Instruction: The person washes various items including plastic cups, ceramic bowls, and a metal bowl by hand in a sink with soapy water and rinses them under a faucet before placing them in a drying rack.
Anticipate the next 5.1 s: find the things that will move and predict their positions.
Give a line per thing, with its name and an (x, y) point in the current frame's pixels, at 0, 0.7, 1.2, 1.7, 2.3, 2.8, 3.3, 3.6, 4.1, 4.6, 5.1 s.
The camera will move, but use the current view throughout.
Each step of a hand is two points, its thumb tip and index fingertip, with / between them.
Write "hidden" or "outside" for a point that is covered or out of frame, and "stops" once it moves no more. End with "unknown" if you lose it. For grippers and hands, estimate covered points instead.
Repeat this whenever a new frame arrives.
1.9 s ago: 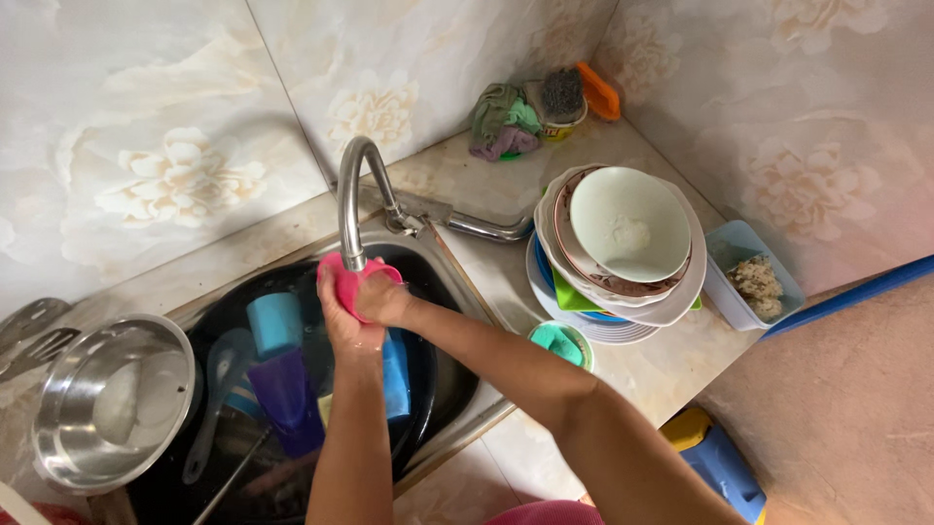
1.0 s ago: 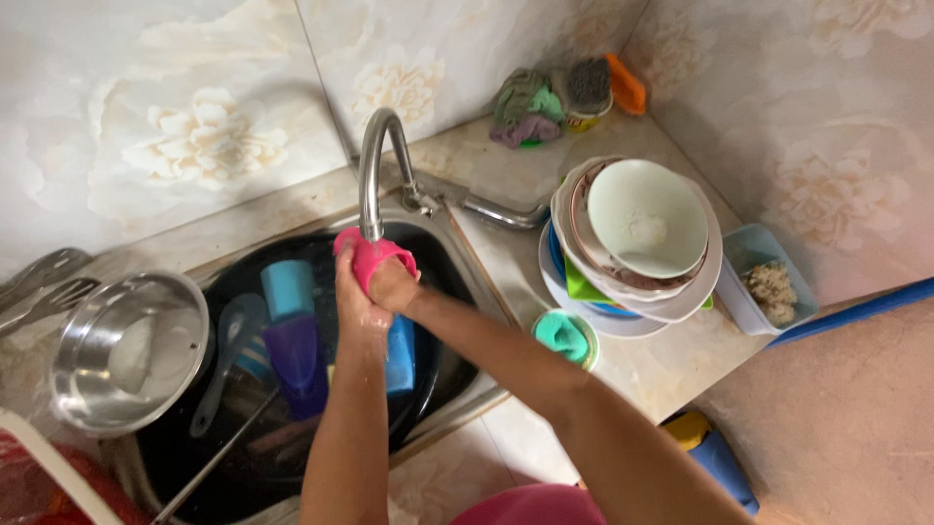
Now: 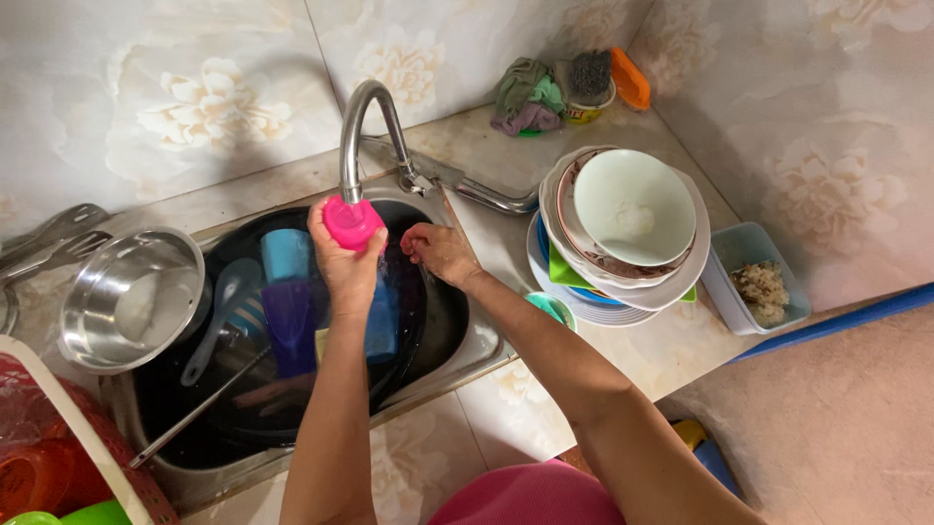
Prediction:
pink plastic cup: (352, 223) (371, 236) (374, 233) (230, 303) outside outside hidden hidden hidden hidden hidden
translucent blue plastic tumbler: (381, 321) (381, 321) (381, 321) (381, 321) (381, 321) (381, 321) (357, 305) (336, 288) (357, 261) (357, 238) (326, 192)
left hand: (382, 228)/(327, 198) (335, 251)/(366, 246) (312, 284)/(311, 275) (240, 317)/(153, 308) outside outside (365, 319)/(315, 289) (376, 321)/(318, 280) (353, 338)/(288, 288) (375, 214)/(340, 195) (324, 198)/(340, 191)
right hand: (417, 244)/(407, 247) (363, 258)/(388, 190) (365, 251)/(380, 193) (265, 270)/(245, 274) (70, 408)/(64, 408) (266, 307)/(258, 293) (349, 274)/(360, 264) (346, 260)/(354, 258) (386, 220)/(385, 232) (404, 221)/(398, 213) (349, 221)/(368, 184)

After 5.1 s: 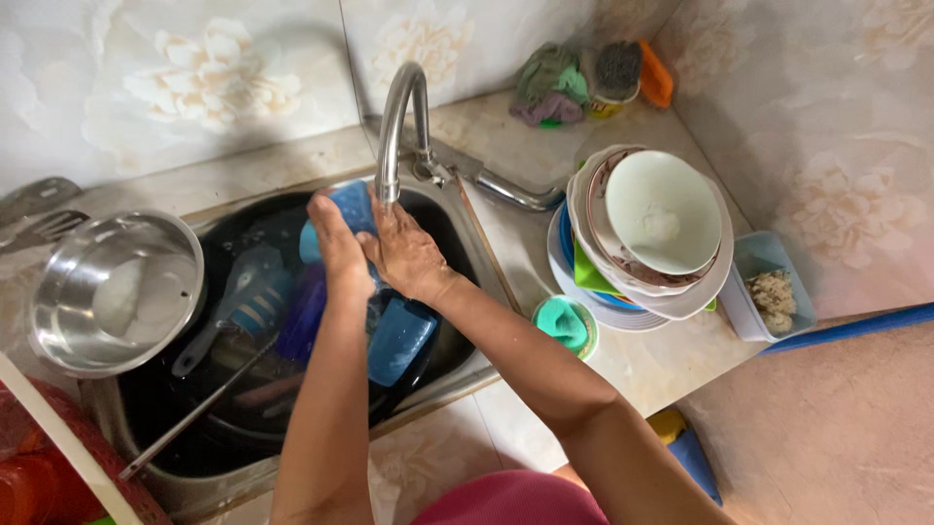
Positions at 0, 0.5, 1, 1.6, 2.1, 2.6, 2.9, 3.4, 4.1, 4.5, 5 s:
translucent blue plastic tumbler: (347, 213) (345, 227) (357, 238) (354, 234) (354, 229) (370, 228) (342, 214) (353, 217) stops
left hand: (326, 204)/(341, 195) (307, 197)/(310, 202) (325, 206)/(325, 210) (309, 217)/(336, 212) (344, 216)/(303, 206) (355, 212)/(338, 219) (320, 195)/(325, 193) (337, 204)/(345, 199) (334, 203)/(337, 197) (340, 206)/(365, 197) (349, 205)/(311, 198)
right hand: (360, 236)/(380, 192) (366, 291)/(360, 210) (387, 222)/(391, 210) (385, 212)/(387, 210) (392, 240)/(393, 243) (374, 247)/(372, 242) (371, 239)/(364, 235) (352, 239)/(349, 221) (357, 231)/(351, 227) (360, 230)/(355, 225) (367, 218)/(354, 217)

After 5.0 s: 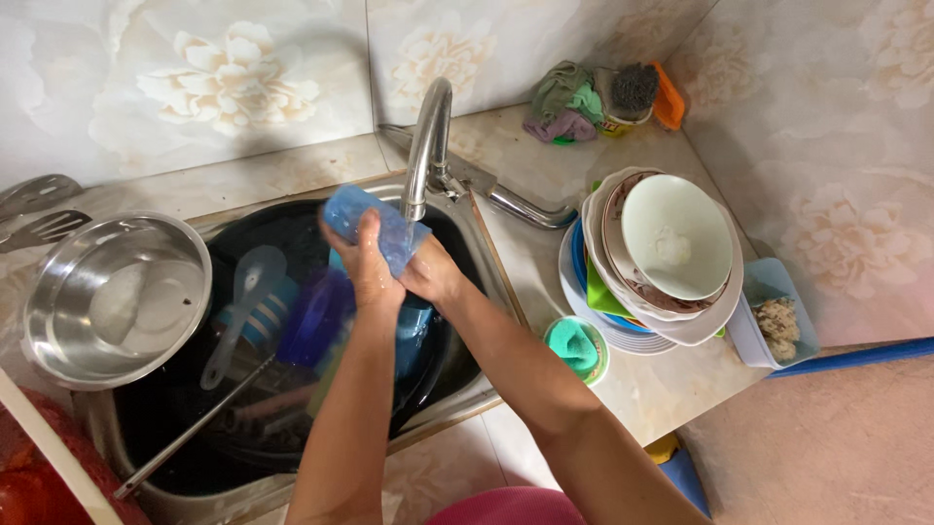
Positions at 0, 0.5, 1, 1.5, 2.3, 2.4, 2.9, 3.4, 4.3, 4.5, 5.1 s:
translucent blue plastic tumbler: (376, 229) (363, 232) (389, 230) (396, 224) (390, 232) (395, 239) (376, 236) (359, 235) (409, 254) (388, 252) (388, 241)
left hand: (372, 213)/(330, 202) (336, 214)/(330, 214) (365, 208)/(385, 204) (374, 215)/(396, 201) (364, 217)/(378, 212) (376, 216)/(366, 214) (348, 219)/(378, 206) (331, 213)/(329, 216) (376, 235)/(368, 231) (359, 238)/(386, 223) (360, 227)/(350, 221)
right hand: (387, 225)/(373, 224) (390, 264)/(374, 255) (384, 246)/(385, 241) (391, 239)/(387, 231) (382, 259)/(372, 227) (390, 267)/(379, 242) (368, 249)/(362, 229) (374, 244)/(376, 240) (402, 273)/(394, 266) (380, 256)/(375, 247) (386, 274)/(376, 258)

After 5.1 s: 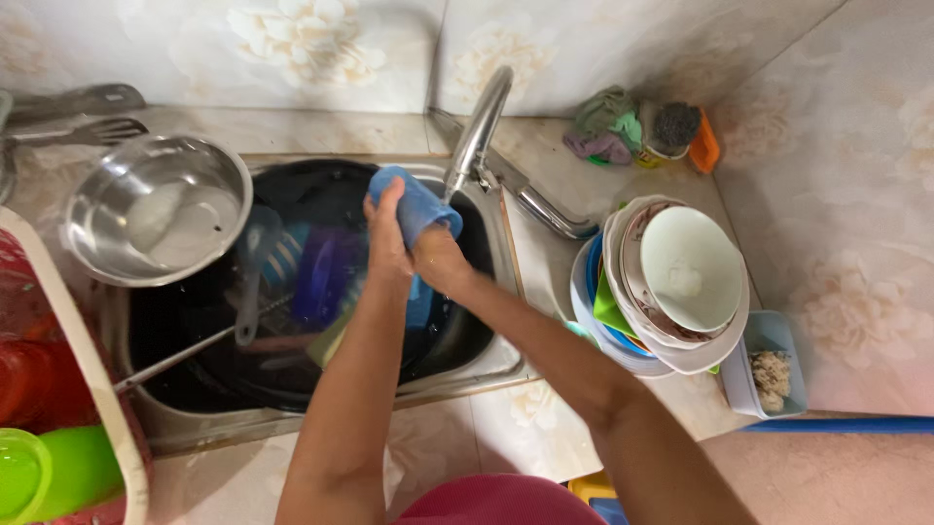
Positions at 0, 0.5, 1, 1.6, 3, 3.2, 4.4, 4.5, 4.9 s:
translucent blue plastic tumbler: (416, 209) (416, 204) (412, 209) (406, 204) (420, 212) (417, 209) outside outside outside
left hand: (396, 185)/(385, 183) (389, 172)/(390, 174) (382, 176)/(380, 179) (370, 174)/(397, 173) (363, 200)/(412, 196) (370, 195)/(411, 197) outside outside outside
right hand: (407, 239)/(401, 224) (396, 204)/(385, 188) (393, 218)/(389, 208) (392, 210)/(375, 186) (487, 258)/(477, 257) (481, 262)/(473, 262) (12, 415)/outside (20, 406)/outside (57, 402)/outside

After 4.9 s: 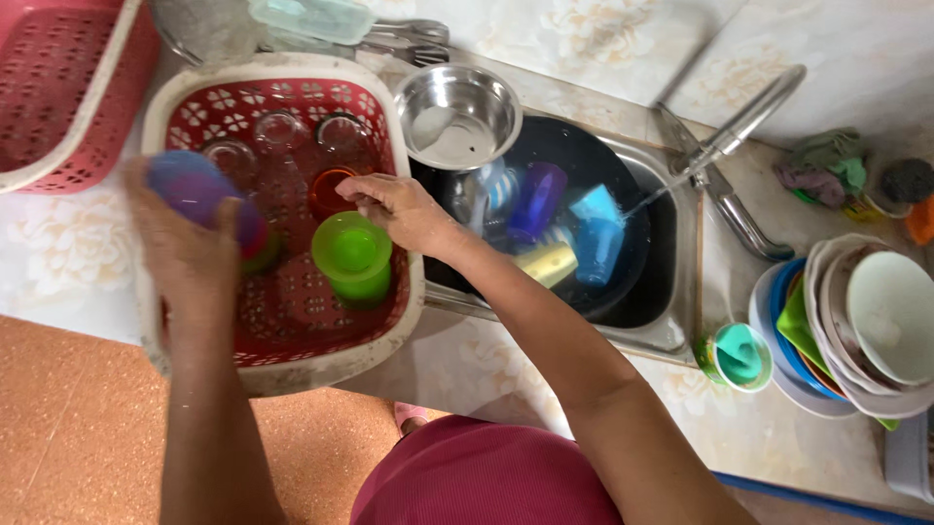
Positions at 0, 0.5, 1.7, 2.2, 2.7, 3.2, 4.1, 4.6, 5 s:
translucent blue plastic tumbler: (201, 197) (233, 184) hidden hidden hidden hidden hidden hidden hidden
pale yellow plastic cup: (546, 264) (546, 264) (533, 193) (521, 226) (521, 214) (660, 187) stops
blue and white striped mug: (495, 188) (495, 188) (495, 188) (512, 249) (541, 219) (602, 195) (607, 196) (625, 202) (623, 191)
left hand: (237, 206)/(135, 161) (291, 172)/(231, 148) (523, 230)/(499, 189) (506, 257)/(477, 208) (498, 231)/(462, 201) (613, 224)/(587, 154) (571, 166)/(596, 180) (629, 171)/(628, 155) (627, 155)/(614, 144)
right hand: (365, 208)/(342, 189) (415, 191)/(408, 176) (547, 211)/(543, 196) (506, 243)/(532, 222) (546, 221)/(564, 175) (626, 190)/(609, 189) (624, 237)/(612, 174) (621, 199)/(610, 191) (629, 190)/(629, 175)

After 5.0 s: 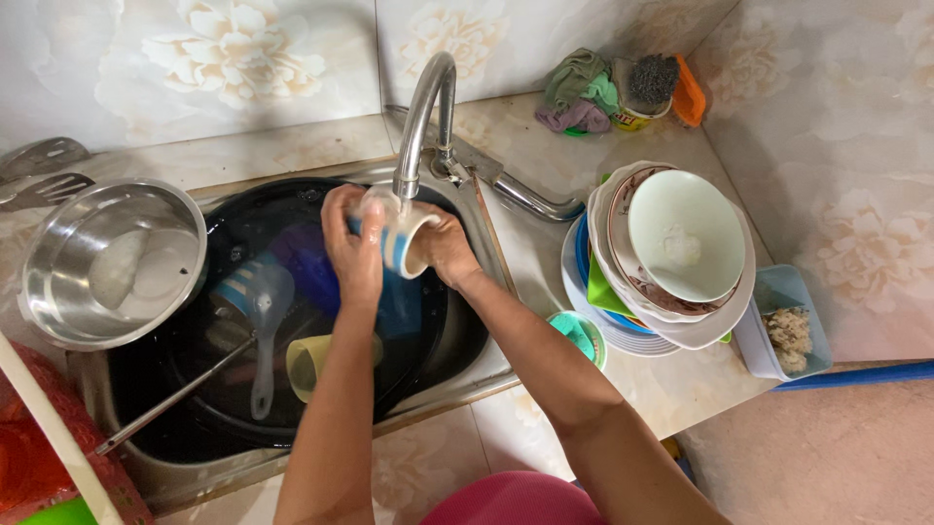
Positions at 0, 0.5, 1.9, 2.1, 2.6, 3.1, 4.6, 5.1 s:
blue and white striped mug: (391, 236) (374, 227) (390, 232) (390, 224) (377, 223) (369, 227) (360, 216) (384, 229)
left hand: (369, 201)/(355, 189) (324, 200)/(329, 188) (355, 208)/(359, 203) (356, 211)/(353, 203) (348, 203)/(363, 201) (359, 212)/(330, 198) (332, 196)/(341, 195) (321, 205)/(362, 196)
right hand: (405, 223)/(398, 204) (406, 203)/(414, 189) (382, 245)/(378, 230) (377, 237)/(371, 227) (383, 252)/(379, 243) (409, 219)/(385, 214) (376, 256)/(362, 244) (368, 231)/(361, 227)

